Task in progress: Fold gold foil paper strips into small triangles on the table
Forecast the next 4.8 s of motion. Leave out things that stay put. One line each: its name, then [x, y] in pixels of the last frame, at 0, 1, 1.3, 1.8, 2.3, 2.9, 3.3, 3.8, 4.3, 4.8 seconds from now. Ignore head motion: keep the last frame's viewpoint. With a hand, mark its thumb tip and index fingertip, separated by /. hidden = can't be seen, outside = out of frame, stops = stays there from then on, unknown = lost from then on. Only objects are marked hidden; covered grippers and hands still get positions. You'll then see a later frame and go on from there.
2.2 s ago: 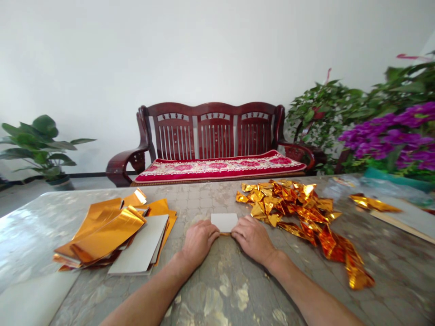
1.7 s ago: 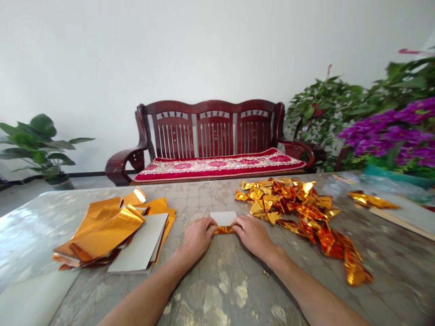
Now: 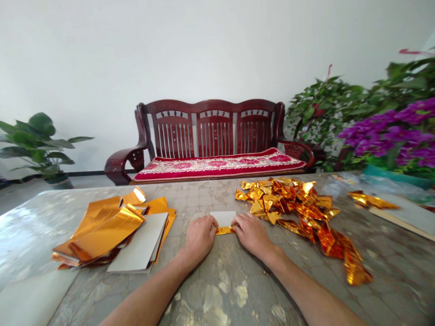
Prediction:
left hand: [213, 227]/[215, 229] [221, 241]/[224, 239] [221, 243]/[223, 240] [217, 243]/[219, 241] [216, 241]/[219, 235] [213, 241]/[214, 238] [211, 243]/[212, 240] [209, 228]/[212, 225] [210, 229]/[217, 224] [213, 230]/[214, 216]
right hand: [234, 226]/[235, 228] [232, 227]/[232, 221] [230, 228]/[230, 220] [238, 226]/[234, 218] [229, 230]/[224, 227] [234, 235]/[228, 231] [241, 236]/[235, 233] [238, 232]/[238, 235] [230, 233]/[233, 238] [223, 241]/[219, 243]

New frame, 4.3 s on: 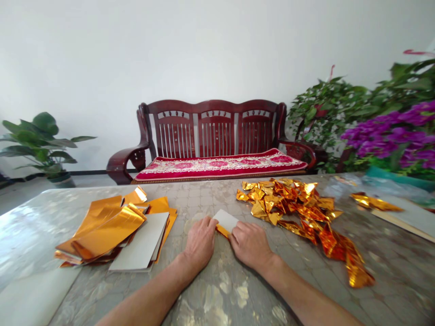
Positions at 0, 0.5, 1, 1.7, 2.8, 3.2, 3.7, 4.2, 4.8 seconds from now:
small gold foil sheet with white back: [226, 224] [222, 225] [222, 226] [225, 236] [225, 239] [226, 238] [227, 234] stops
left hand: [210, 230]/[218, 224] [214, 230]/[215, 216] [219, 236]/[217, 215] [211, 234]/[220, 216] [217, 232]/[227, 221] [220, 237]/[232, 230] [224, 238]/[229, 232] [227, 244]/[228, 233] [229, 247]/[228, 236]
right hand: [231, 234]/[234, 238] [224, 241]/[220, 244] [229, 236]/[224, 239] [231, 233]/[224, 232] [233, 237]/[223, 233] [235, 234]/[229, 233] [231, 240]/[232, 236] [232, 232]/[231, 234] [231, 230]/[231, 235]

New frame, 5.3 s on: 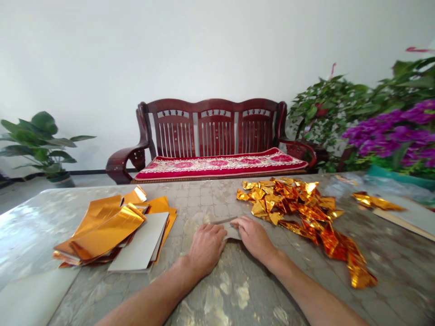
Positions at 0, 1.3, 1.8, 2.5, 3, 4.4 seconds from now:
left hand: [225, 239]/[227, 238] [217, 229]/[216, 233] [216, 228]/[214, 231] [215, 225]/[212, 230] [213, 225]/[210, 230] [215, 227]/[215, 227]
right hand: [240, 226]/[230, 225] [237, 222]/[235, 226] [238, 223]/[236, 226] [236, 220]/[235, 224] stops

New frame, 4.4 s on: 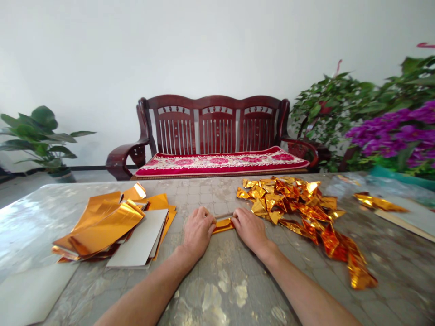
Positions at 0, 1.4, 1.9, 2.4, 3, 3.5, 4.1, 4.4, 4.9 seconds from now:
left hand: [214, 224]/[215, 225] [219, 231]/[217, 231] [216, 236]/[219, 236] [218, 238]/[223, 233] [216, 239]/[220, 235] [213, 241]/[212, 236] stops

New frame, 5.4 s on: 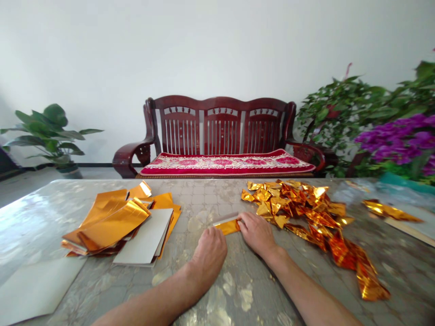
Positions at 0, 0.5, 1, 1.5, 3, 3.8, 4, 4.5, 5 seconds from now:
left hand: [217, 243]/[217, 240] [217, 243]/[217, 241] [217, 242]/[217, 241] [217, 243]/[217, 241] [222, 240]/[226, 235] [218, 228]/[222, 219] [220, 228]/[224, 225] [220, 227]/[221, 228] [218, 228]/[218, 223]

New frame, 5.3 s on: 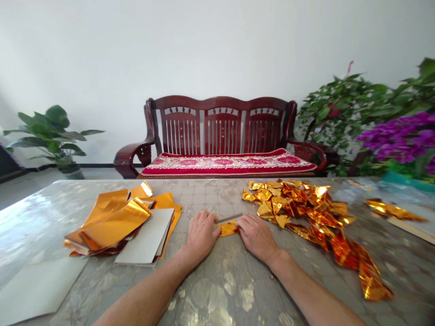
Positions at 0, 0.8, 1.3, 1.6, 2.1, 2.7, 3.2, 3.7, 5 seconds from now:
left hand: [218, 228]/[216, 222] [218, 227]/[218, 228] [218, 232]/[222, 219] [221, 230]/[223, 220] [230, 225]/[221, 214] [220, 230]/[228, 226] [223, 228]/[226, 231] [221, 229]/[225, 232] [225, 229]/[223, 234]
right hand: [241, 225]/[239, 229] [232, 237]/[236, 233] [232, 236]/[236, 232] [232, 235]/[236, 233] [229, 234]/[229, 229] [237, 226]/[234, 229] [233, 229]/[235, 233] [234, 225]/[236, 232] [235, 226]/[236, 230]

